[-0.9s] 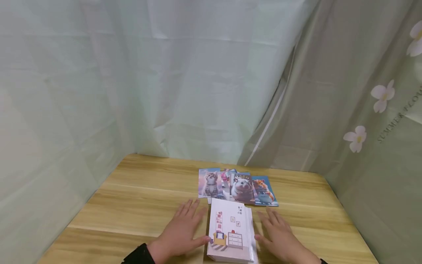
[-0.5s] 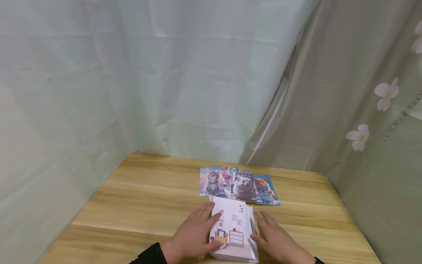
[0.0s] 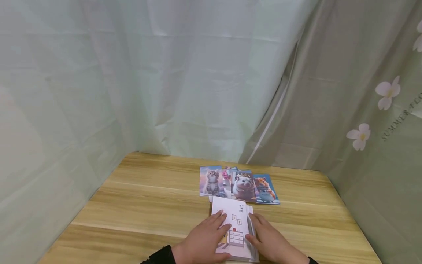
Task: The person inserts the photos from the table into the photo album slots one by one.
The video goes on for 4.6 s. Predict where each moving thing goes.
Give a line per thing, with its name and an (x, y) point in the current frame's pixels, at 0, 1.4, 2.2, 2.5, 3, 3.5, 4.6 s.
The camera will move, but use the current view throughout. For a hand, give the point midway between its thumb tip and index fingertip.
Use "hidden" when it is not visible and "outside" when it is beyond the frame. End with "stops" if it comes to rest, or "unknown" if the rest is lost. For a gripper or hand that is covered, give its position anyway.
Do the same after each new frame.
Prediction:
white photo album: (233, 229) (233, 228) (232, 229) (232, 230) (226, 228) (221, 228) (214, 227)
left hand: (224, 241) (223, 241) (219, 229) (212, 224) (192, 222) (176, 212) (164, 215)

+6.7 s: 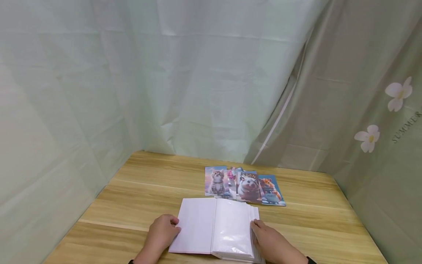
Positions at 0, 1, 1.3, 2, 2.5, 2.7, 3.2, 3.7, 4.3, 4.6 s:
left hand: (172, 228) (202, 230) (216, 238) (219, 247) (219, 249) (219, 248) (218, 249) (218, 249) (222, 249) (222, 249)
right hand: (245, 233) (245, 232) (245, 232) (245, 232) (244, 232) (244, 233) (254, 208) (261, 186) (265, 186) (264, 189)

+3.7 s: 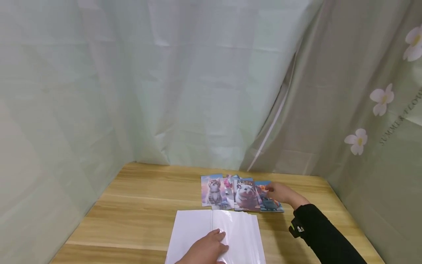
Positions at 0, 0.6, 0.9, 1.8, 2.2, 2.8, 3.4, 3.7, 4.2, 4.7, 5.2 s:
blue hamster photo: (266, 196) (265, 196) (265, 196) (272, 195) (279, 194) (266, 184) (241, 183) (237, 184) (232, 185) (230, 186) (228, 186)
left hand: (220, 260) (224, 260) (224, 260) (218, 260) (218, 258) (220, 257) (219, 255) (219, 254) (218, 252) stops
right hand: (259, 193) (262, 192) (262, 195) (275, 189) (282, 186) (271, 176) (247, 178) (243, 180) (238, 181) (235, 183) (234, 185)

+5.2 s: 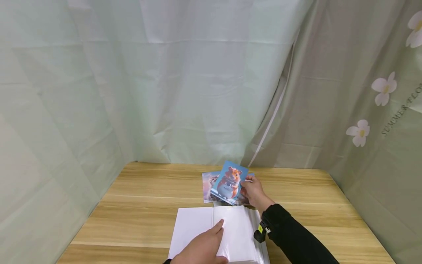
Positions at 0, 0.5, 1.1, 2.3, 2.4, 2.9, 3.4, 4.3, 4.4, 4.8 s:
blue hamster photo: (229, 183) (227, 182) (225, 183) (226, 183) (226, 183) (227, 188) (229, 190) (231, 188) (231, 188) (230, 191)

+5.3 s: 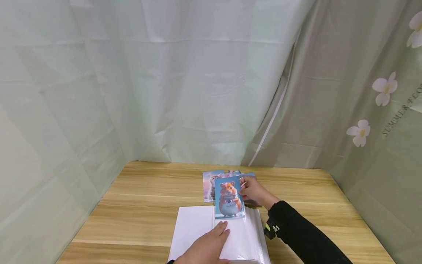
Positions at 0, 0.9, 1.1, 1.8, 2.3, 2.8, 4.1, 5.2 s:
blue hamster photo: (229, 197) (230, 203) (230, 203) (231, 204) (230, 205) (230, 205) (230, 218) (231, 228)
right hand: (233, 190) (233, 197) (233, 196) (233, 184) (223, 187) (222, 188) (221, 197) (222, 204)

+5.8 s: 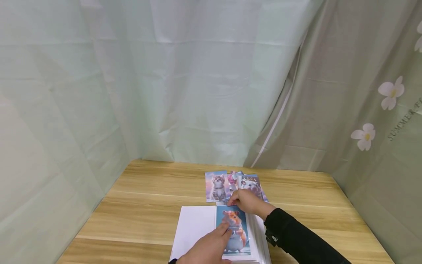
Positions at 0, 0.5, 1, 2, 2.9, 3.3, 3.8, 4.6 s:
blue hamster photo: (233, 230) (233, 232) (233, 233) (233, 232) (232, 229) (230, 225) (227, 217) hidden
left hand: (226, 249) (225, 248) (226, 249) (228, 249) (228, 246) (230, 243) (228, 232) (199, 219)
right hand: (224, 206) (223, 207) (223, 207) (224, 206) (228, 197) (233, 193) (237, 193) (244, 194)

